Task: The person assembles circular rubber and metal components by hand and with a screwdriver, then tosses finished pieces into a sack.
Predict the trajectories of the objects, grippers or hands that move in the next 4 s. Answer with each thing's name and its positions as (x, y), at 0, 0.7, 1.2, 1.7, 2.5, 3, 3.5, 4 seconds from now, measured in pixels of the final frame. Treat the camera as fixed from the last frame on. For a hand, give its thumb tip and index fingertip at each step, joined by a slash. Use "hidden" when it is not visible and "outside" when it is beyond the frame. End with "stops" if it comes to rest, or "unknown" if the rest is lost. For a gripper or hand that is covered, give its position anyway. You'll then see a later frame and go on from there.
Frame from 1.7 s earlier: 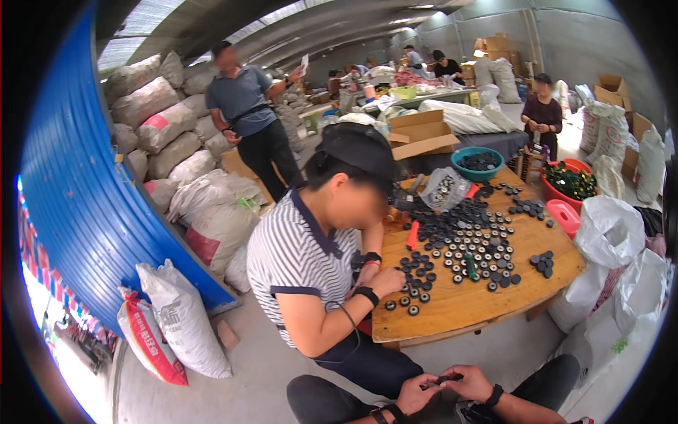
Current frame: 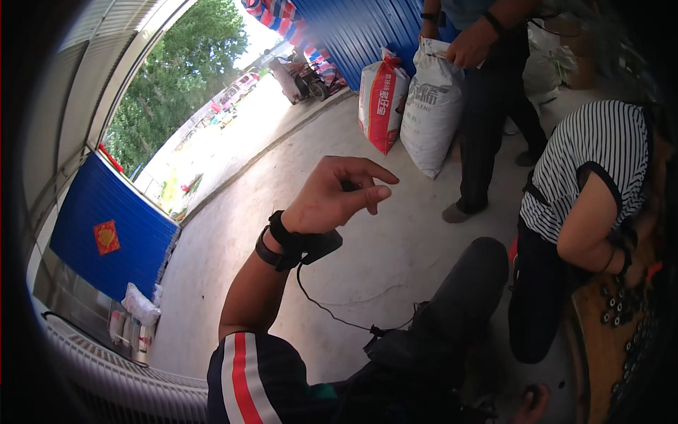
black round rubber and metal disc: hidden (531, 396) (527, 415) (525, 416) (525, 410) (529, 404) stops
left hand: (380, 192)/(387, 180) (522, 409)/(540, 395) (525, 407)/(531, 405) (523, 404)/(530, 408) (522, 404)/(531, 399) (519, 406)/(537, 397) (521, 399)/(537, 394) (517, 403)/(537, 397)
right hand: (532, 391)/(534, 387) (526, 409)/(536, 405) (528, 412)/(533, 411) (527, 413)/(530, 414) (523, 412)/(534, 410) (530, 410)/(539, 402) (527, 418)/(532, 406) (535, 403)/(536, 391)

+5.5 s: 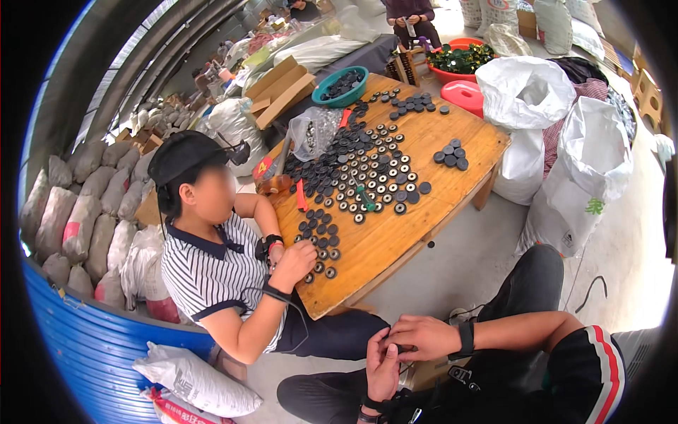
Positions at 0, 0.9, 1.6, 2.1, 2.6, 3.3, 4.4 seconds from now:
black round rubber and metal disc: (388, 344) (412, 353) (412, 356) (405, 352) (402, 355) (403, 346) (401, 348)
left hand: (393, 346)/(388, 330) (405, 354)/(403, 349) (408, 357)/(405, 354) (404, 355)/(398, 348) (399, 354)/(396, 351) (396, 351)/(395, 342) (403, 358)/(393, 341)
right hand: (400, 359)/(391, 345) (419, 347)/(410, 345) (422, 352)/(411, 349) (413, 353)/(406, 344) (410, 354)/(407, 348) (411, 355)/(399, 337) (433, 330)/(419, 341)

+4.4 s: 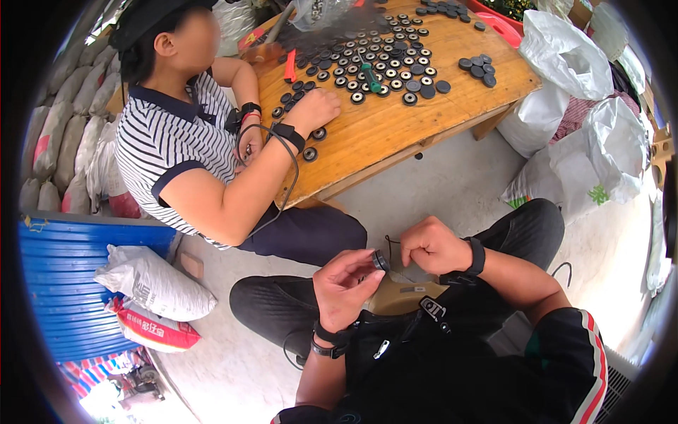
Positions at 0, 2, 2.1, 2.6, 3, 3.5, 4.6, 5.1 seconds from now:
left hand: (380, 274)/(373, 251) (395, 281)/(381, 257) (395, 281)/(380, 257) (393, 279)/(379, 257) (390, 276)/(378, 254) (385, 272)/(381, 258) (382, 267)/(383, 262) (381, 269)/(382, 264)
right hand: (420, 248)/(403, 258) (416, 245)/(392, 249) (421, 245)/(399, 254) (424, 245)/(411, 258) (415, 245)/(394, 249) (391, 266)/(386, 256) stops

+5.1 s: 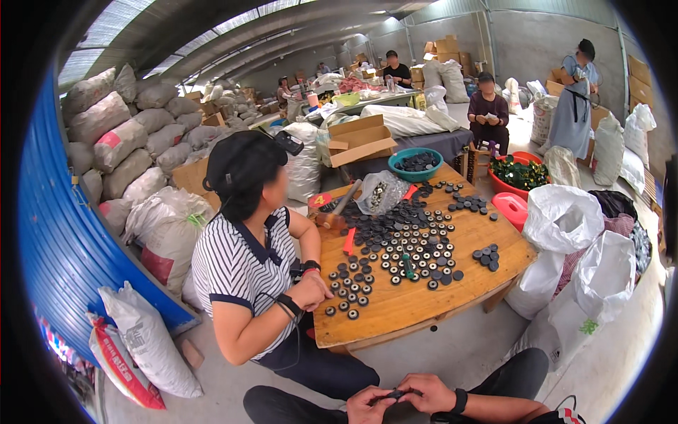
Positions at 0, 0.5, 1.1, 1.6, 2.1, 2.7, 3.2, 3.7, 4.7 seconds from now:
black round rubber and metal disc: (395, 394) (397, 389) (397, 392) (397, 392) (394, 388) (390, 396) (393, 389) (397, 388) (389, 359)
left hand: (391, 399)/(393, 394) (398, 395)/(396, 389) (398, 397)/(394, 387) (395, 396)/(393, 386) (393, 398)/(391, 387) (388, 402)/(385, 387) (395, 397)/(390, 382) (397, 398)/(392, 383) (391, 368)/(384, 354)
right hand: (402, 398)/(399, 391) (405, 391)/(399, 384) (403, 395)/(397, 385) (401, 400)/(395, 385) (402, 398)/(396, 384) (416, 390)/(400, 389) (425, 384)/(397, 372) (424, 384)/(416, 388) (408, 277)/(413, 273)

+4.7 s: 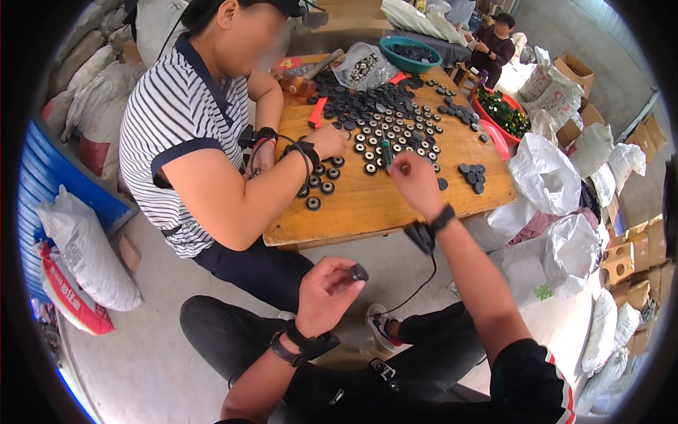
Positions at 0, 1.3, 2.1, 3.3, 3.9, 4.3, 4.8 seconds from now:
black round rubber and metal disc: (359, 272) (371, 222) (371, 225) (397, 273) (396, 271) (394, 271) (377, 275)
green-handled screwdriver: (387, 151) (400, 201) (416, 215) (433, 275) (432, 273) hidden hidden
left hand: (361, 285)/(354, 265) (375, 232)/(365, 210) (373, 234)/(366, 214) (388, 288)/(386, 264) (386, 286)/(385, 262) (384, 284)/(388, 264) (360, 278)/(360, 271)
right hand: (390, 169)/(396, 166) (390, 191)/(385, 199) (403, 199)/(398, 202) (418, 272)/(403, 263) (418, 274)/(405, 278) (394, 285)/(395, 275) (383, 280)/(382, 270)

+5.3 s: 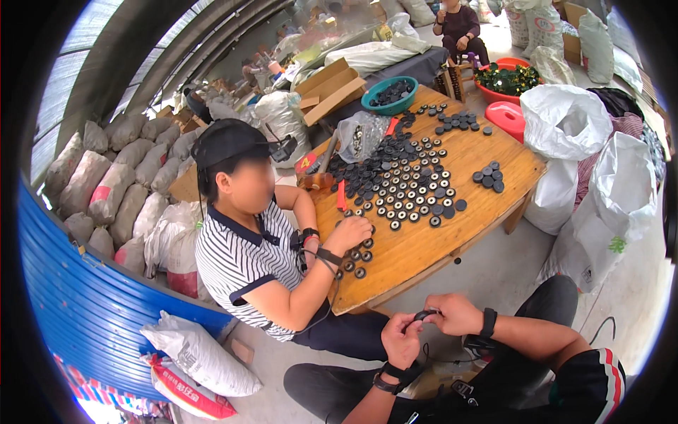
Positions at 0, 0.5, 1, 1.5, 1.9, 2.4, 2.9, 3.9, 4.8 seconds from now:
black round rubber and metal disc: (422, 315) (436, 304) (466, 284) (633, 194) hidden hidden hidden hidden hidden
green-handled screwdriver: hidden hidden hidden (568, 250) (509, 260) (492, 242) (455, 243) (389, 238) (381, 252)
left hand: (417, 321)/(415, 318) (423, 350)/(426, 343) (415, 362)/(415, 359) (419, 358)/(419, 354) (426, 360)/(425, 356) (427, 369)/(426, 365) (429, 365)/(427, 362) (406, 344)/(403, 342) (416, 362)/(415, 358)
right hand: (429, 319)/(430, 312) (436, 305)/(437, 298) (467, 281)/(465, 282) (573, 211)/(570, 210) (512, 245)/(508, 228) (511, 222)/(489, 196) (451, 233)/(452, 222) (384, 253)/(389, 235) (394, 264)/(390, 234)

